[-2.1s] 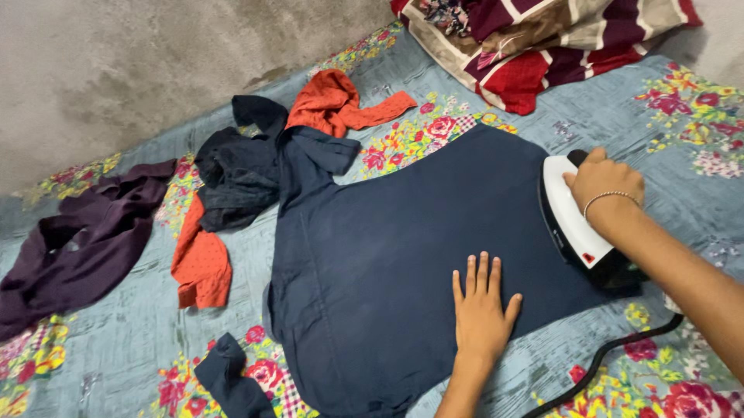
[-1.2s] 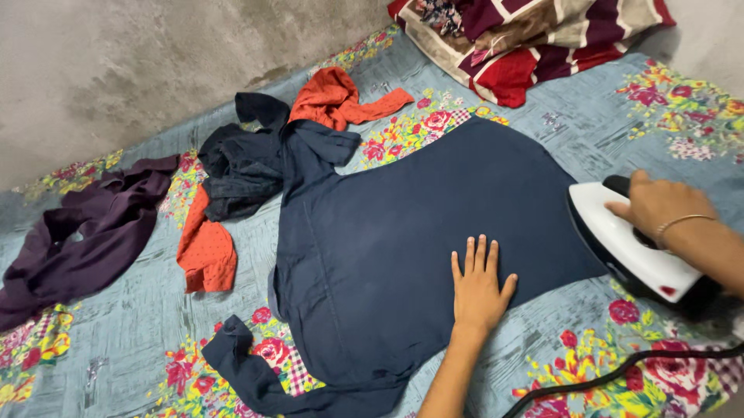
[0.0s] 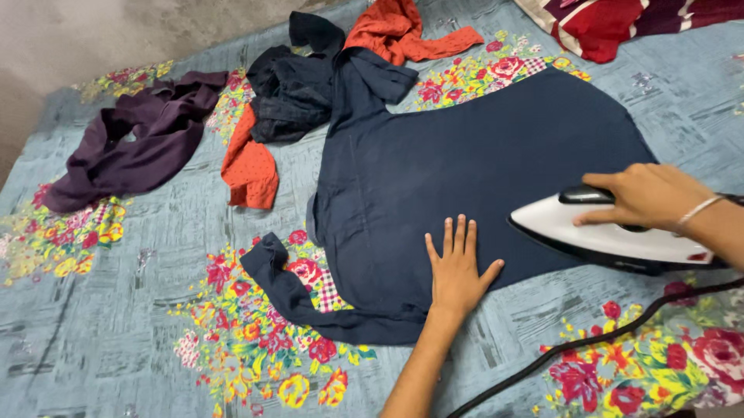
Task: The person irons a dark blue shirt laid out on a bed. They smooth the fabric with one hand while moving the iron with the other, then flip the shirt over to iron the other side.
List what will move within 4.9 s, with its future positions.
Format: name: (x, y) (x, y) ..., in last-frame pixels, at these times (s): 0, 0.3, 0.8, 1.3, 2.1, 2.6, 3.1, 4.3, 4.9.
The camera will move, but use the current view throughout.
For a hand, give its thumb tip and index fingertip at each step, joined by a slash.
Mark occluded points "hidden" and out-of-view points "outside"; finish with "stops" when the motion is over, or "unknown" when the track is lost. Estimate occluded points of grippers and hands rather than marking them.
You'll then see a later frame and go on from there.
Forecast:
white and black electric iron: (610, 229) (588, 210) (465, 219) (464, 238) (385, 233) (407, 257) (487, 208) (564, 207) (564, 215)
left hand: (501, 262)/(469, 221) (448, 241)/(429, 209) (391, 233)/(372, 209) (341, 236)/(330, 221) (320, 243)/(321, 251) (317, 242)/(318, 250) (407, 223)/(392, 206) (473, 227)/(451, 198) (466, 227)/(445, 199)
right hand: (578, 221)/(592, 187) (561, 203)/(576, 168) (443, 221)/(447, 192) (444, 243)/(444, 213) (360, 240)/(371, 211) (390, 276)/(383, 246) (458, 204)/(472, 174) (540, 195)/(557, 170) (536, 201)/(561, 178)

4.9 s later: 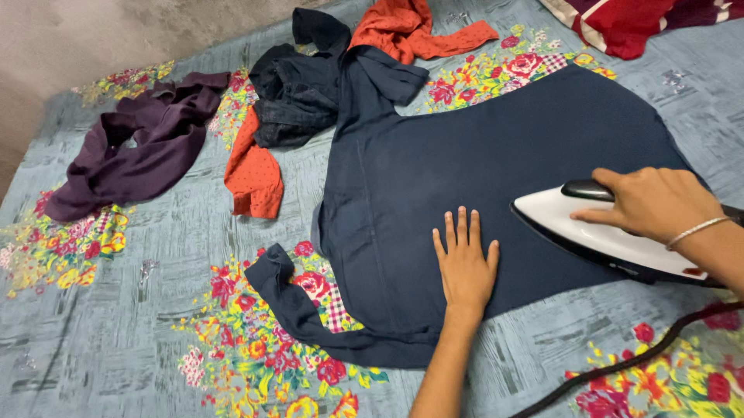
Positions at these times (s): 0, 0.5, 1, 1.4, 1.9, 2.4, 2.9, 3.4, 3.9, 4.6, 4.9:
white and black electric iron: (610, 233) (683, 282) (662, 220) (689, 218) (728, 258) (663, 211) (690, 207) (718, 224) (743, 262) (625, 233) (636, 249)
left hand: (496, 242)/(472, 211) (500, 246)/(477, 214) (563, 259)/(536, 222) (559, 258)/(537, 221) (564, 256)/(542, 217) (580, 249)/(558, 210) (581, 247)/(559, 209) (581, 250)/(561, 211) (582, 255)/(564, 217) (534, 261)/(514, 224) (532, 261)/(513, 225)
right hand: (579, 217)/(606, 192) (648, 265)/(659, 222) (628, 206)/(656, 181) (659, 189)/(708, 173) (696, 236)/(738, 215) (635, 169)/(690, 151) (662, 162)/(724, 148) (684, 179)/outside (709, 218)/outside (587, 207)/(616, 176) (599, 232)/(623, 201)

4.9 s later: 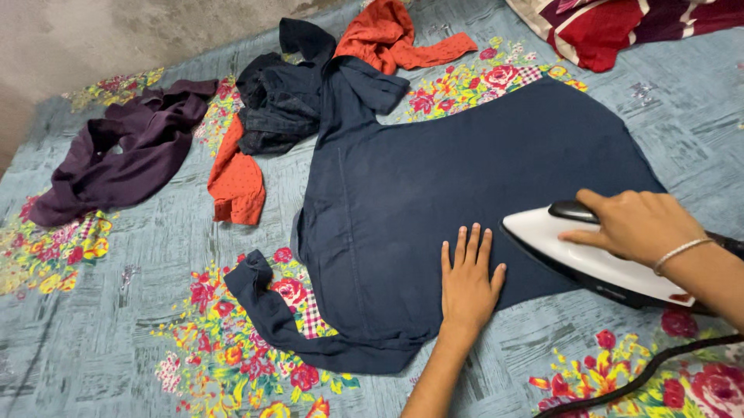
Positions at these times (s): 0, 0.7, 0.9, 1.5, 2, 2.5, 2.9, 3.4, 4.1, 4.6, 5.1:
white and black electric iron: (599, 254) (626, 286) (548, 232) (517, 249) (525, 275) (540, 297) (605, 245) (613, 246) (604, 261) (477, 233) (477, 224)
left hand: (503, 266)/(485, 230) (462, 269)/(453, 233) (439, 262)/(422, 230) (433, 259)/(417, 229) (433, 261)/(418, 232) (431, 262)/(418, 234) (507, 255)/(491, 222) (506, 259)/(490, 224) (494, 274)/(485, 248) (348, 274)/(317, 254) (338, 242)/(315, 251)
right hand: (565, 238)/(588, 208) (588, 272)/(604, 229) (514, 216)/(537, 188) (485, 236)/(504, 208) (489, 263)/(506, 230) (508, 295)/(511, 249) (570, 227)/(596, 196) (582, 229)/(611, 200) (607, 241)/(616, 201) (472, 240)/(486, 183) (470, 241)/(487, 183)

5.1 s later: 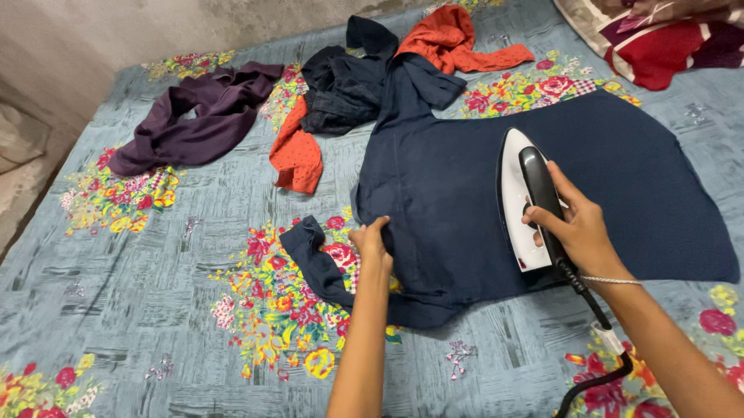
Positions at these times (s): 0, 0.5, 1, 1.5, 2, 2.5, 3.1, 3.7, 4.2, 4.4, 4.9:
white and black electric iron: (531, 207) (558, 171) (399, 180) (304, 229) (299, 229) (267, 223) (272, 250) stops
dark blue button-up shirt: (500, 195) (530, 194) (539, 186) (539, 186) (539, 186) (539, 186) (539, 186) (561, 187) (579, 191) (572, 203) (572, 203)
left hand: (387, 217)/(361, 225) (471, 181)/(449, 156) (364, 216)/(362, 202) (243, 235)/(249, 229) (236, 242)/(245, 235) (219, 216)/(228, 204) (344, 204)/(344, 191) (480, 252)/(469, 236) (545, 222)/(559, 213) (523, 180)/(529, 161) (544, 166)/(550, 156)
right hand: (530, 214)/(550, 165) (533, 196)/(564, 134) (350, 208)/(350, 151) (248, 253)/(234, 216) (237, 247)/(239, 228) (223, 225)/(217, 209) (350, 210)/(346, 193) (528, 217)/(541, 198) (590, 232)/(584, 196) (581, 272)/(552, 251) (590, 266)/(580, 240)

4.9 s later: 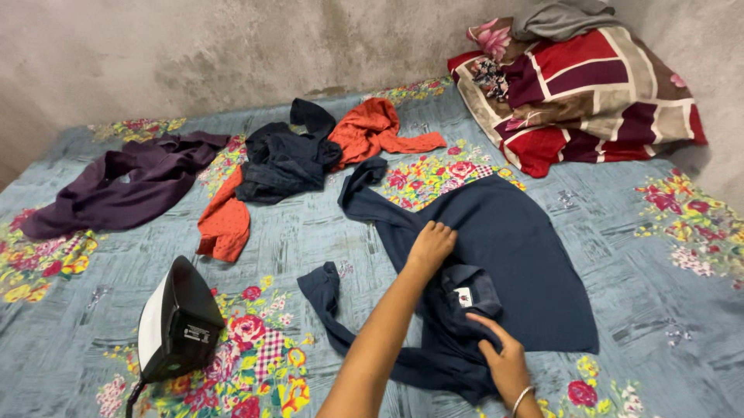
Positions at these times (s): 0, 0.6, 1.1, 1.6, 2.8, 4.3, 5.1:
dark blue button-up shirt: (494, 273) (475, 264) (365, 308) (485, 305) (431, 234) (442, 229) (465, 264)
left hand: (448, 241)/(454, 232) (301, 265)/(305, 253) (226, 230)/(229, 221) (331, 285)/(334, 291) (382, 264)/(372, 249) (473, 277)/(466, 240) (394, 319)/(383, 331)
right hand: (482, 342)/(472, 315) (442, 263)/(439, 242) (419, 298)/(409, 295) (562, 262)/(556, 251) (407, 265)/(396, 241) (475, 309)/(467, 298) (564, 275)/(583, 271)

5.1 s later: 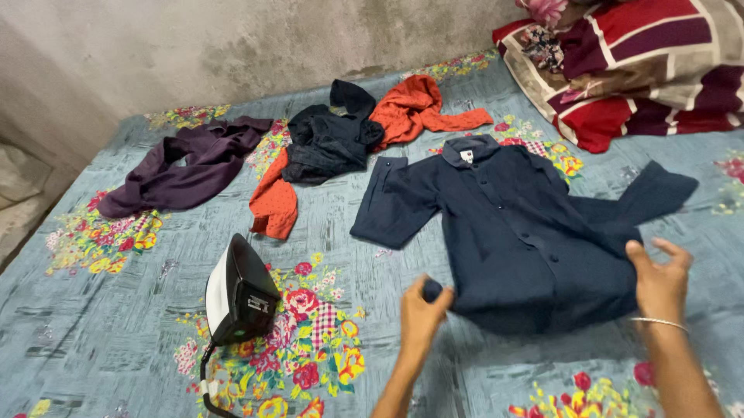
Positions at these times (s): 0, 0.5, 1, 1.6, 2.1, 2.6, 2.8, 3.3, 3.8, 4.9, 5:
dark blue button-up shirt: (517, 238) (511, 260) (503, 241) (491, 209) (488, 215) (482, 210) (476, 195) (469, 190) (491, 224) (488, 245) (489, 245)
left hand: (449, 287)/(439, 298) (459, 334)/(447, 328) (402, 195)/(397, 192) (462, 136)/(460, 133) (477, 142)/(474, 145) (394, 163)/(386, 162) (384, 137)/(377, 132) (380, 167)/(381, 158) (424, 264)/(419, 262) (398, 303)/(382, 294) (398, 302)/(381, 291)
right hand: (631, 249)/(653, 245) (598, 306)/(623, 283) (533, 176)/(541, 172) (485, 145)/(481, 137) (488, 156)/(485, 149) (518, 146)/(528, 144) (518, 124)/(522, 120) (492, 139)/(499, 122) (577, 244)/(606, 237) (628, 294)/(645, 300) (625, 296)/(642, 299)

